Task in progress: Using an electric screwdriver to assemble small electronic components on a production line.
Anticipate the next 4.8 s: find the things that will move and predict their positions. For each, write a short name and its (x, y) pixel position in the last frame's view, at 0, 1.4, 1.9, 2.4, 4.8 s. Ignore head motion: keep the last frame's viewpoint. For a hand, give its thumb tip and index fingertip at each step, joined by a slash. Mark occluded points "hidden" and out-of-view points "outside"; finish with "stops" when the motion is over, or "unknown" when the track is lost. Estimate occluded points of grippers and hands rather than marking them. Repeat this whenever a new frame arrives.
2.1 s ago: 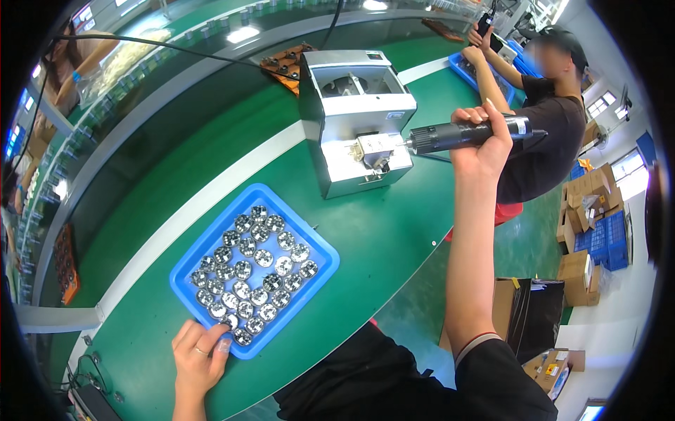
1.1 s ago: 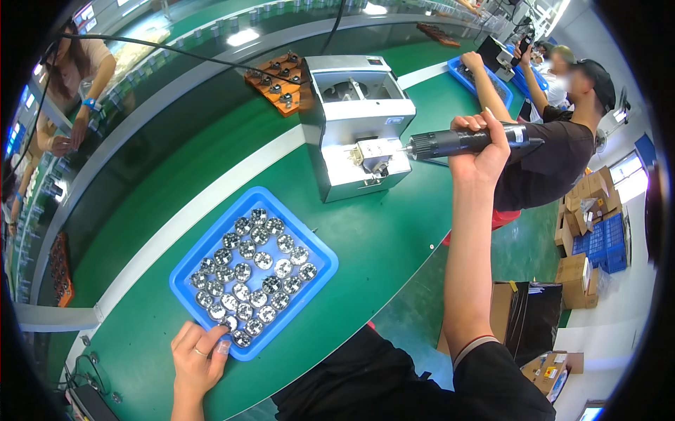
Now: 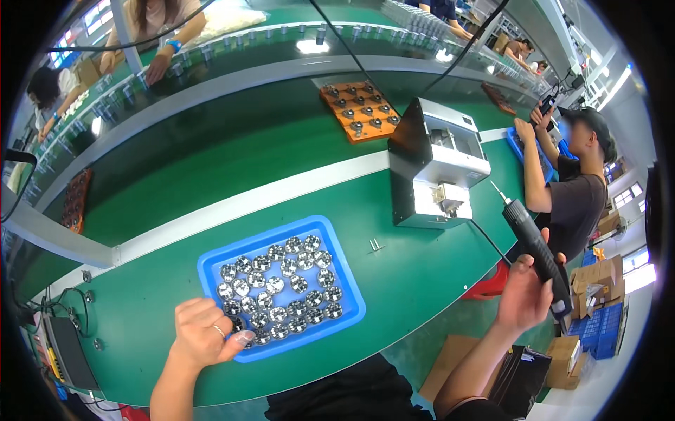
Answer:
black electric screwdriver: (534, 244) (406, 256) (404, 265) (412, 255) (417, 259)
left hand: (248, 332)/(217, 337) (176, 274)/(189, 276) unknown
right hand: (552, 279)/(560, 250) (391, 283)/(416, 246) (390, 296)/(418, 265) (412, 296)/(440, 254) (398, 282)/(426, 251)

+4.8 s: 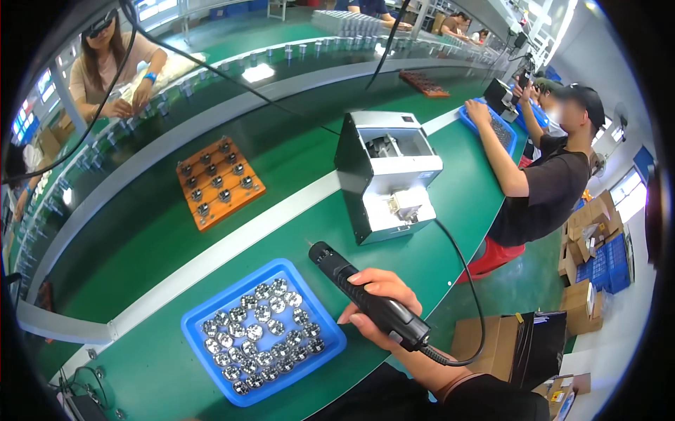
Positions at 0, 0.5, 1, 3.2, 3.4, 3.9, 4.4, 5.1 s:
black electric screwdriver: (366, 294) (380, 291) (381, 279) (395, 280) (369, 293) (367, 301) (369, 290) (439, 128)
right hand: (353, 318)/(373, 285) (364, 312)/(381, 281) (386, 293)/(398, 257) (386, 293)/(401, 263) (354, 309)/(369, 283) (348, 319)/(363, 298) (368, 312)/(386, 274) (625, 156)/(534, 37)

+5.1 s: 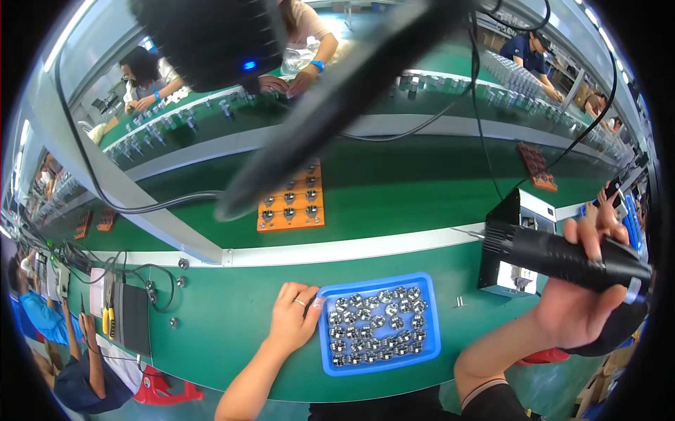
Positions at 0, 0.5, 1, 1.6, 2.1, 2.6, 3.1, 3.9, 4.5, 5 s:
black electric screwdriver: (559, 258) hidden hidden (595, 328) (597, 319) (592, 283) (588, 275) (566, 259) (570, 282) (534, 322)
left hand: (318, 300)/(317, 289) (299, 315)/(300, 302) (292, 333)/(291, 317) (286, 334)/(283, 321) (277, 330)/(278, 318) (276, 327)/(274, 314) (272, 327)/(271, 314) (277, 327)/(275, 313) (284, 326)/(285, 312) (304, 321)/(294, 303)

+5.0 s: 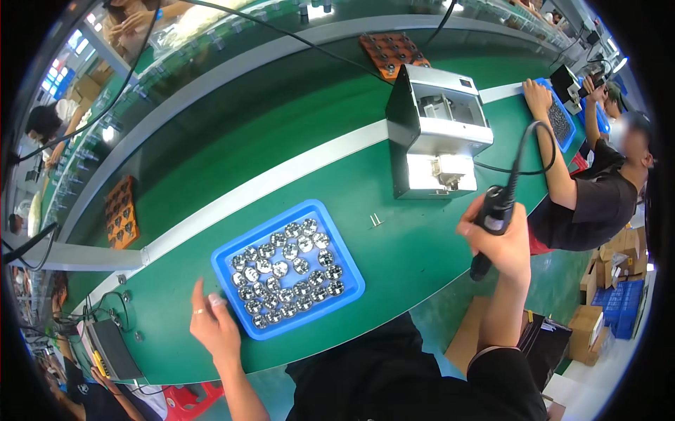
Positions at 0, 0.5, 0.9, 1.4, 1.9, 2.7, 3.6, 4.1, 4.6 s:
black electric screwdriver: (490, 232) (465, 250) (469, 226) (466, 230) (471, 228) (468, 230) (467, 233) (465, 235) hidden
blue tray of round metal parts: (287, 269) (286, 270) (225, 306) (191, 312) (227, 270) stops
left hand: (214, 297)/(199, 281) (227, 273)/(226, 266) (172, 329)/(174, 323) (150, 335)/(145, 334) (554, 256)/(550, 224) (541, 312)/(551, 303) (468, 279)/(494, 246) (483, 314)/(505, 294) (470, 324)/(483, 309)
right hand: (463, 229)/(471, 220) (441, 249)/(452, 242) (447, 228)/(454, 222) (447, 230)/(454, 225) (450, 224)/(456, 222) (449, 219)/(452, 219) (450, 228)/(453, 229) (450, 224)/(452, 226) unknown

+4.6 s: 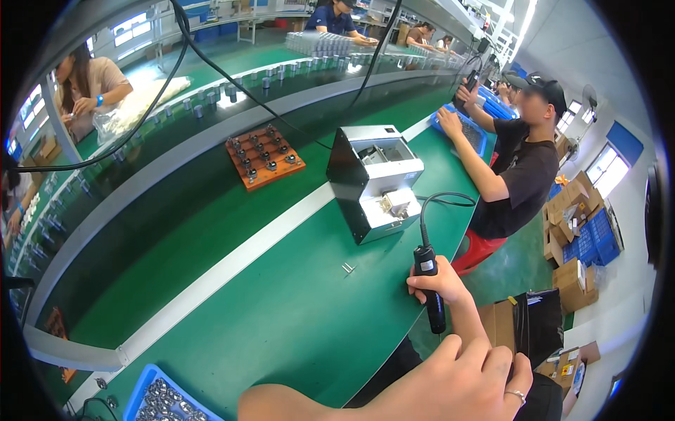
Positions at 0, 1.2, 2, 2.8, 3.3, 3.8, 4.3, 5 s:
black electric screwdriver: hidden (432, 289) (428, 278) (429, 279) (427, 278) (428, 280) (419, 277) (417, 278)
left hand: (469, 399)/(478, 375) (486, 357)/(494, 301) (448, 337)/(445, 299) (443, 339)/(444, 301) (439, 342)/(440, 305) (440, 352)/(438, 319) (419, 372)/(444, 321) (371, 293)/(353, 244)

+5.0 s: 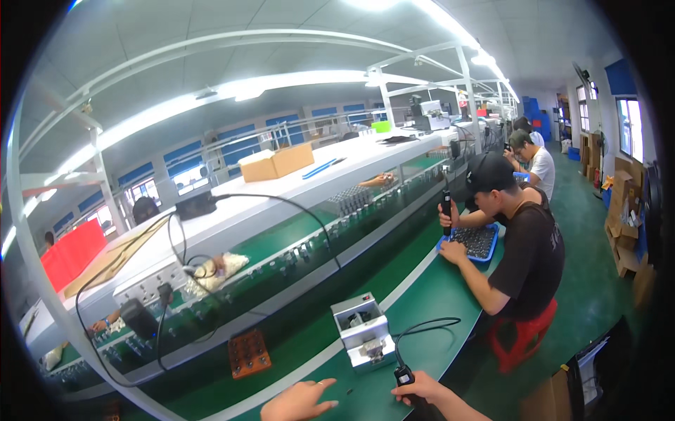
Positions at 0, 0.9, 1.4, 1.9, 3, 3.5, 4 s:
black electric screwdriver: (415, 393) (400, 388) (397, 393) (408, 405) (352, 403) (352, 398) (347, 400)
thin metal rod: hidden (386, 151) (388, 154) hidden outside outside outside
left hand: (334, 400)/(330, 375) (371, 148)/(378, 142) (377, 157)/(380, 157) (375, 115)/(379, 117) outside (268, 419)/(276, 416) (274, 419)/(282, 416)
right hand: (393, 393)/(397, 392) (395, 396)/(398, 399) (392, 398)/(393, 398) (390, 403)/(395, 400) (354, 373)/(352, 376) (352, 369)/(350, 372) (347, 376)/(346, 378)

